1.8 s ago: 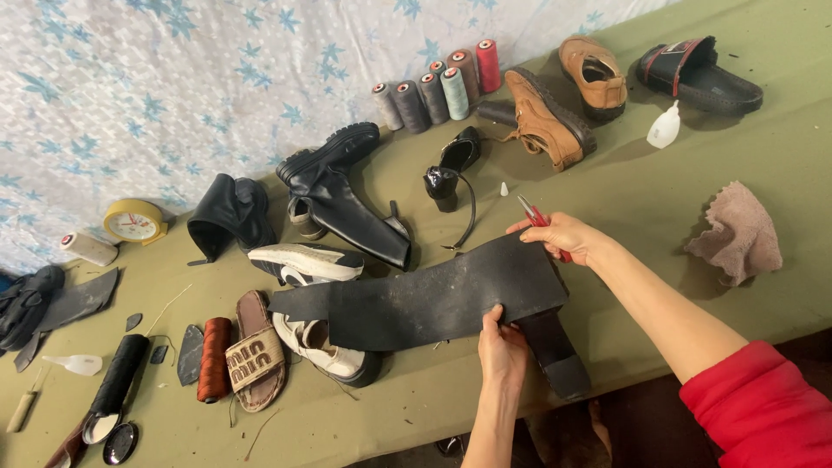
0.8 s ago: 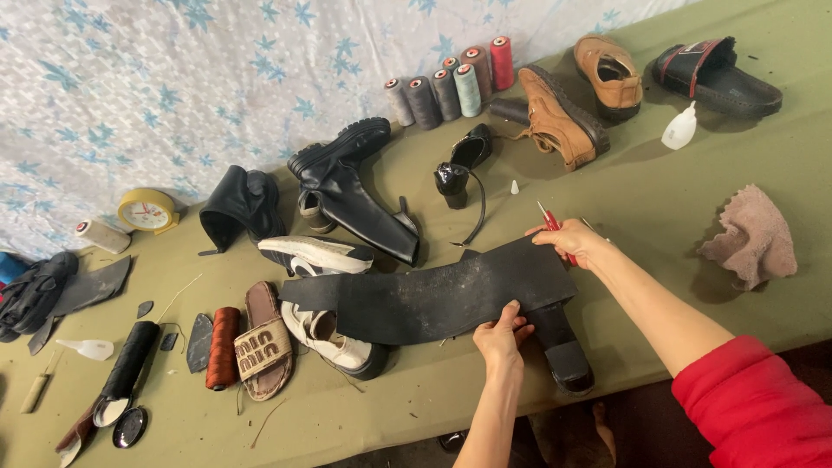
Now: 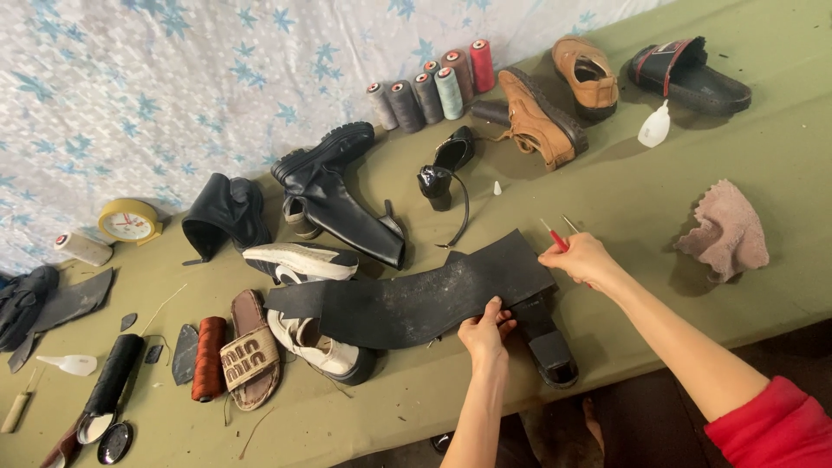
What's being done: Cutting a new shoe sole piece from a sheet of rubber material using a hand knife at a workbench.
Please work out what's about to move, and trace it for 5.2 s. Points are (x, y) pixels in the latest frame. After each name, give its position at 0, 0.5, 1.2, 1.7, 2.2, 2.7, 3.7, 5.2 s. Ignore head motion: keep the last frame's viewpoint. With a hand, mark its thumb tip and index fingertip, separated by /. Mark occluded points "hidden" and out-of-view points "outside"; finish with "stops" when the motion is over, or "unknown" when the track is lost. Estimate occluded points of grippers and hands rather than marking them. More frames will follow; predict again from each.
red-handled cutting snips: (560, 243) (561, 245) (564, 261) (565, 264) (561, 267) (562, 268) (565, 265) (495, 294)
left hand: (497, 300)/(492, 312) (493, 289)/(487, 302) (494, 299)/(491, 309) (492, 299)/(491, 309) (497, 300)/(494, 309) (501, 300)/(495, 309) (498, 296)/(495, 308) (472, 280)/(479, 295)
right hand: (545, 262)/(548, 263) (540, 262)/(541, 252) (542, 277)/(548, 273) (544, 280)/(548, 276) (550, 282)/(546, 261) (551, 283)/(546, 262) (550, 279)/(548, 262) (500, 295)/(488, 311)

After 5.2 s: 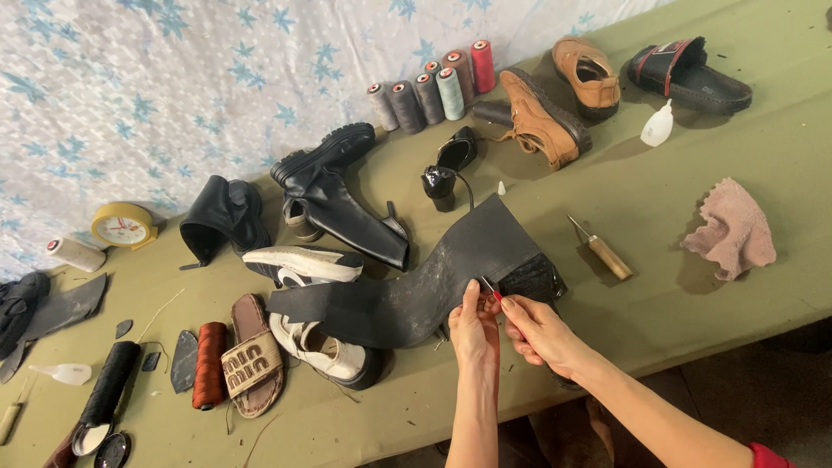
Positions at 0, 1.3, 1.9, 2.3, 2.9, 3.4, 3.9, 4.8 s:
red-handled cutting snips: (499, 298) (497, 296) (506, 315) (496, 301) (496, 302) (502, 302) (498, 298) (499, 296)
left hand: (475, 283)/(482, 298) (480, 285)/(488, 292) (482, 286)/(482, 316) (485, 288)/(493, 303) (484, 291)/(490, 304) (488, 293)/(493, 306) (485, 292)/(488, 309) (492, 300)/(494, 302)
right hand: (505, 298)/(493, 315) (501, 296)/(495, 319) (501, 295)/(503, 325) stops

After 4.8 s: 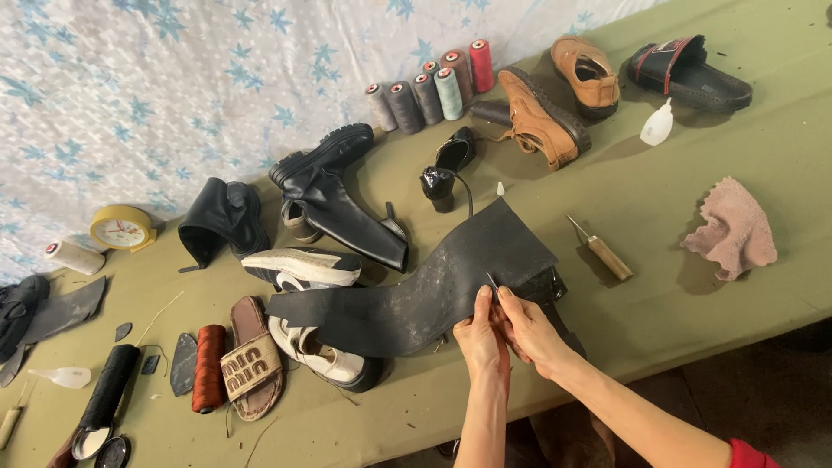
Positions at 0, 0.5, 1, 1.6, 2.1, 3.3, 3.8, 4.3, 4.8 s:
left hand: (493, 300)/(494, 302) (494, 302)/(495, 302) (491, 298)/(495, 300) (488, 296)/(496, 301) (488, 297)/(495, 302) (484, 285)/(489, 290) (497, 291)/(499, 298) stops

